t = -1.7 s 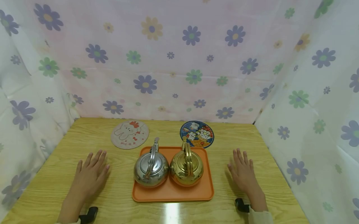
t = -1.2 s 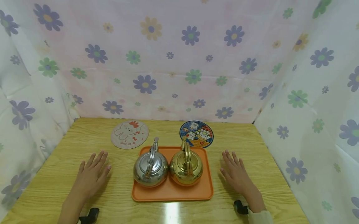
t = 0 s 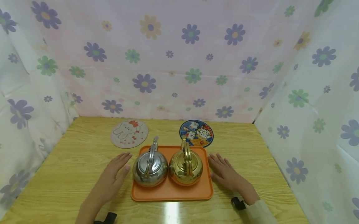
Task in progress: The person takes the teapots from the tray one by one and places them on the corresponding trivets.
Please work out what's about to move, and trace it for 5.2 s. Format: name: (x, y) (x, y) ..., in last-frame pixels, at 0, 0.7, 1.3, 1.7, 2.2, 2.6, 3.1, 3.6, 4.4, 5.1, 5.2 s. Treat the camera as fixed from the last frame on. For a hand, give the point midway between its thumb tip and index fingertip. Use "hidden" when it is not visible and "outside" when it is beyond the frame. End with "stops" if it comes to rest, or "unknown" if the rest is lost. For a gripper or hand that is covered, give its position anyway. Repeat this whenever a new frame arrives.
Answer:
left hand: (128, 160) (141, 160) (148, 156) (149, 155) (149, 155) (148, 156) (148, 156) (145, 155) (144, 155) (141, 151) (140, 150)

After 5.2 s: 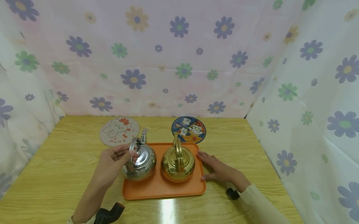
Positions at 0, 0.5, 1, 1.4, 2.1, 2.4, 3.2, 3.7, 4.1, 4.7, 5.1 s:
silver teapot: (139, 161) (137, 159) (136, 154) (136, 151) (134, 151) (132, 150) (130, 146) (130, 145) (131, 144) (127, 141) (125, 139)
left hand: (130, 148) (128, 146) (126, 143) (126, 140) (125, 139) (124, 138) (122, 135) (121, 133) (122, 131) (119, 127) (118, 125)

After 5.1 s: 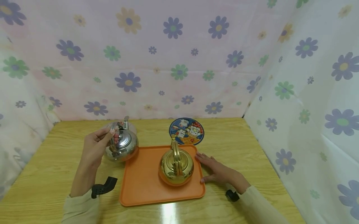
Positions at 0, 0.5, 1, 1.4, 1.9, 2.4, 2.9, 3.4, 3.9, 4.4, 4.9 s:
silver teapot: (121, 144) (120, 140) (117, 137) (116, 135) (116, 133) stops
left hand: (113, 130) (110, 127) (109, 124) (106, 122) (106, 120) (106, 118) (104, 117) (105, 118) (104, 116) (101, 119) (96, 126)

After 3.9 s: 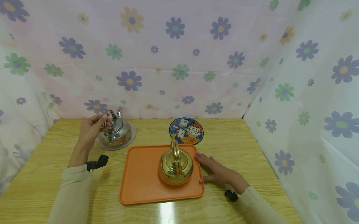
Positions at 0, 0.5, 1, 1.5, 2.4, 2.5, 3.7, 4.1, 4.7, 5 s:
left hand: (105, 115) (102, 117) (96, 124) (101, 144) (126, 171) (126, 172) (124, 171) stops
right hand: (193, 168) (193, 168) (193, 168) (193, 168) (181, 156) (178, 154) (168, 153) stops

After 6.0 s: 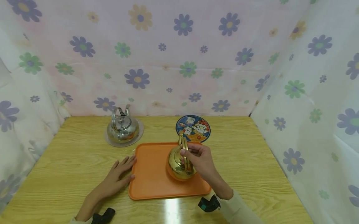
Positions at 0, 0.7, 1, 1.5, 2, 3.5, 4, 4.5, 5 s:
gold teapot: (183, 161) (183, 157) (184, 153) (185, 150) (187, 147) (190, 138) (191, 135) (191, 131) (191, 128)
right hand: (177, 149) (178, 146) (180, 142) (182, 139) (184, 135) (188, 124) (189, 120) (189, 116) (189, 112)

